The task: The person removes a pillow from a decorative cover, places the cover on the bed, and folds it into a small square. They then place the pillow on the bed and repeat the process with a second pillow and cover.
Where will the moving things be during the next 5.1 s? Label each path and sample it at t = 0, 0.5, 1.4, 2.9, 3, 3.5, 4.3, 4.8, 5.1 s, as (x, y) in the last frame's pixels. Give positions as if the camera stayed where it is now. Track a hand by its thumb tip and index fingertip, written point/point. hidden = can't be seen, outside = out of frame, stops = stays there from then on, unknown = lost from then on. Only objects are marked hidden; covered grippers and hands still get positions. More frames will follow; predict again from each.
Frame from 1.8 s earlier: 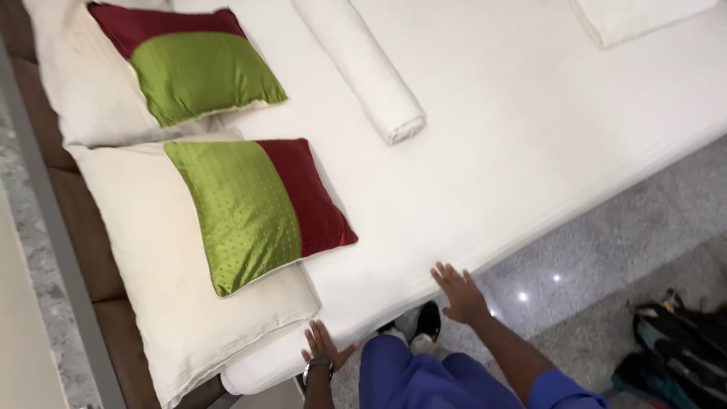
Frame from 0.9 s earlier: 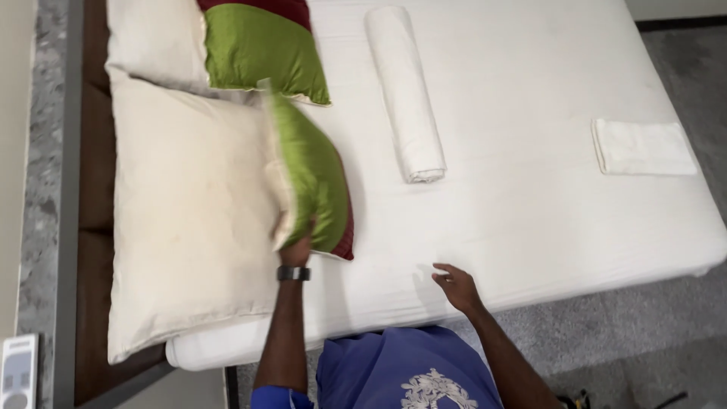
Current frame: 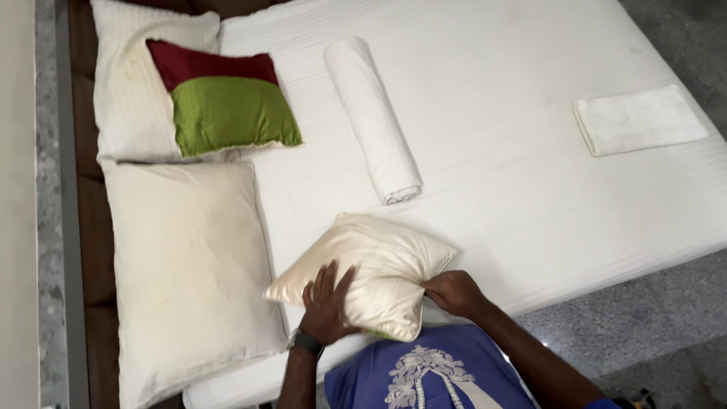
green and red satin cushion cover with cream back: (369, 270) (402, 301) (463, 245) (467, 227) (470, 229) (475, 243) (445, 248) (450, 227) (448, 234)
small white pillow insert: hidden hidden hidden (481, 247) (479, 249) (459, 264) (431, 286) (472, 260) (487, 271)
left hand: (371, 335)/(352, 270) (388, 308)/(376, 289) (452, 295)/(428, 278) (494, 250)/(460, 211) (474, 234)/(444, 205) (453, 211)/(465, 235) (373, 233)/(361, 230) (475, 257)/(459, 240) (474, 270)/(469, 278)
right hand: (426, 291)/(423, 288) (502, 241)/(491, 235) (476, 239)/(487, 245) (462, 253)/(478, 244) (461, 256)/(478, 248) (454, 259)/(466, 245) (468, 284)/(457, 271) (492, 245)/(498, 222) (503, 221)/(510, 197)

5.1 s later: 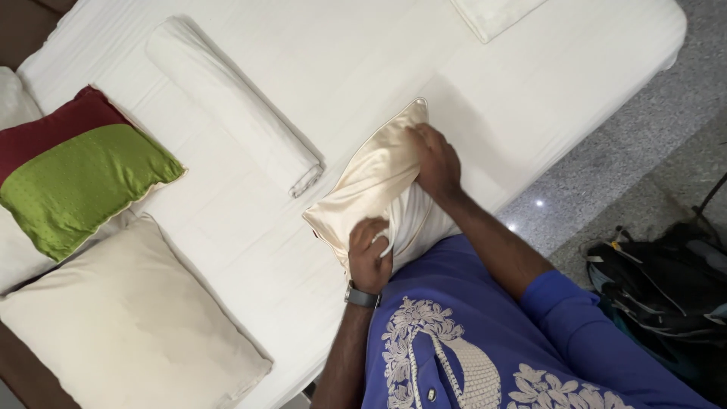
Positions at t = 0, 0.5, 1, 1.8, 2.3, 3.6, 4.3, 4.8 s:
green and red satin cushion cover with cream back: (373, 182) (353, 192) (368, 185) (356, 193) (364, 206) (413, 164) (376, 216) (404, 193)
small white pillow insert: (409, 225) (389, 234) (395, 232) (399, 213) (409, 233) (366, 211) (330, 263) (356, 252)
left hand: (391, 237)/(389, 248) (342, 264)/(337, 248) (356, 238)/(358, 223) (372, 258)/(380, 248) (411, 241)/(372, 216) (360, 241)/(342, 232) (317, 241)/(315, 238) (356, 238)/(317, 209)
right hand: (413, 157)/(409, 129) (414, 180)/(396, 136) (431, 180)/(410, 164) (417, 160)/(410, 141) (447, 195)/(427, 196) (492, 128)/(475, 123) (400, 216)/(394, 189) (358, 237)/(330, 218)

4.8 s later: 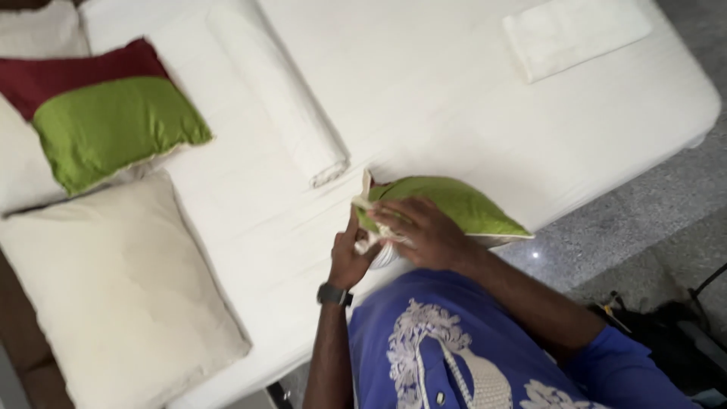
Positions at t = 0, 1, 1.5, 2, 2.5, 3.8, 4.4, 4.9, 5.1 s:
green and red satin cushion cover with cream back: (443, 210) (444, 169) (451, 160) (436, 173) (418, 190) (364, 234) (416, 233) (421, 234) (422, 232)
small white pillow insert: (383, 254) (417, 248) (426, 239) (423, 227) (400, 248) hidden hidden hidden hidden
left hand: (384, 243)/(354, 206) (401, 233)/(397, 225) (419, 234)/(412, 228) (415, 281)/(414, 266) (350, 297)/(355, 262) (292, 270)/(309, 260) (382, 260)/(346, 227) (379, 258)/(348, 226) (379, 256)/(348, 222)
right hand: (390, 240)/(372, 214) (429, 193)/(416, 200) (431, 184)/(432, 182) (454, 159)/(456, 161) (424, 218)/(430, 172) (467, 177)/(460, 192) (464, 193)/(456, 197) (460, 204)/(453, 204) (476, 251)/(468, 247)

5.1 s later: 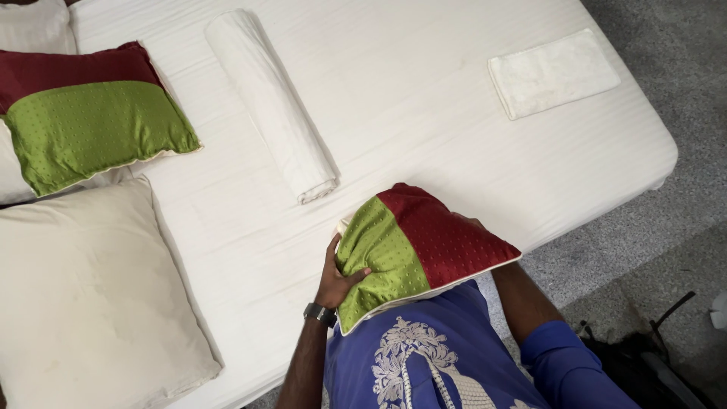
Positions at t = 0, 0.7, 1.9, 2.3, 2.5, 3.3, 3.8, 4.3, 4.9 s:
green and red satin cushion cover with cream back: (411, 248) (411, 262) (400, 263) (404, 265) (407, 263) (414, 259) (418, 224) (403, 216) (403, 240)
small white pillow insert: hidden hidden (355, 227) (368, 230) (371, 228) (372, 232) (379, 214) (383, 197) (383, 217)
left hand: (368, 271)/(338, 236) (374, 269)/(362, 257) (376, 252)/(352, 236) (385, 263)/(372, 251) (383, 260)/(376, 257) (387, 282)/(373, 259) (387, 245)/(381, 240) (369, 224)/(361, 225) (398, 303)/(387, 247)
right hand: (464, 268)/(456, 264) (440, 233)/(436, 224) (450, 224)/(445, 234) (434, 250)/(435, 238) (434, 247)/(436, 240) (456, 267)/(444, 231) (452, 200)/(461, 197) (418, 216)/(439, 190) (423, 214)/(439, 200)

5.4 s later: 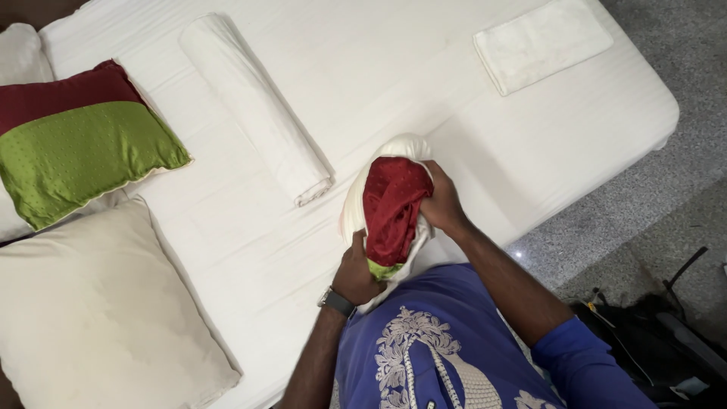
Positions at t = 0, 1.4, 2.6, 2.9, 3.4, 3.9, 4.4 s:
green and red satin cushion cover with cream back: (394, 214) (382, 216) (363, 195) (384, 219) (399, 238) (383, 215) (388, 208)
small white pillow insert: (375, 182) (325, 130) stops
left hand: (389, 282)/(369, 235) (285, 254)/(324, 213) (386, 233)/(388, 221) (383, 226)/(383, 206) (393, 238)/(382, 209) (387, 243)/(366, 204) (393, 254)/(367, 221)
right hand: (402, 187)/(409, 172) (487, 193)/(451, 189) (412, 214)/(408, 206) (387, 235)/(391, 197) (409, 242)/(417, 233) (432, 203)/(417, 189) (433, 185)/(442, 162)

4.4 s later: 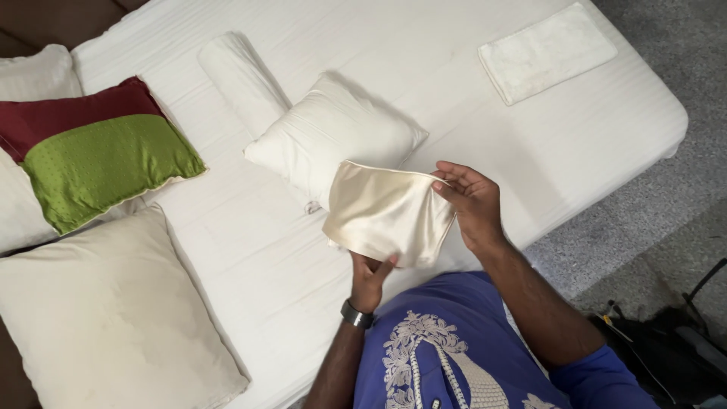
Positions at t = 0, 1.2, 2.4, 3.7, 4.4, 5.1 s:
green and red satin cushion cover with cream back: (389, 211) (494, 224) (441, 168) (461, 152) (463, 161) (505, 147)
small white pillow insert: (334, 139) (334, 139) (334, 139) (334, 139) (334, 139) (323, 124)
left hand: (395, 256)/(369, 225) (400, 207)/(386, 199) (386, 226)/(385, 228) (411, 182)/(392, 177) (418, 207)/(413, 215) (329, 184)/(319, 201)
right hand: (432, 187)/(439, 164) (555, 149)/(543, 140) (525, 198)/(530, 201) (535, 159)/(536, 153) (533, 158)/(538, 158) (525, 188)/(527, 183)

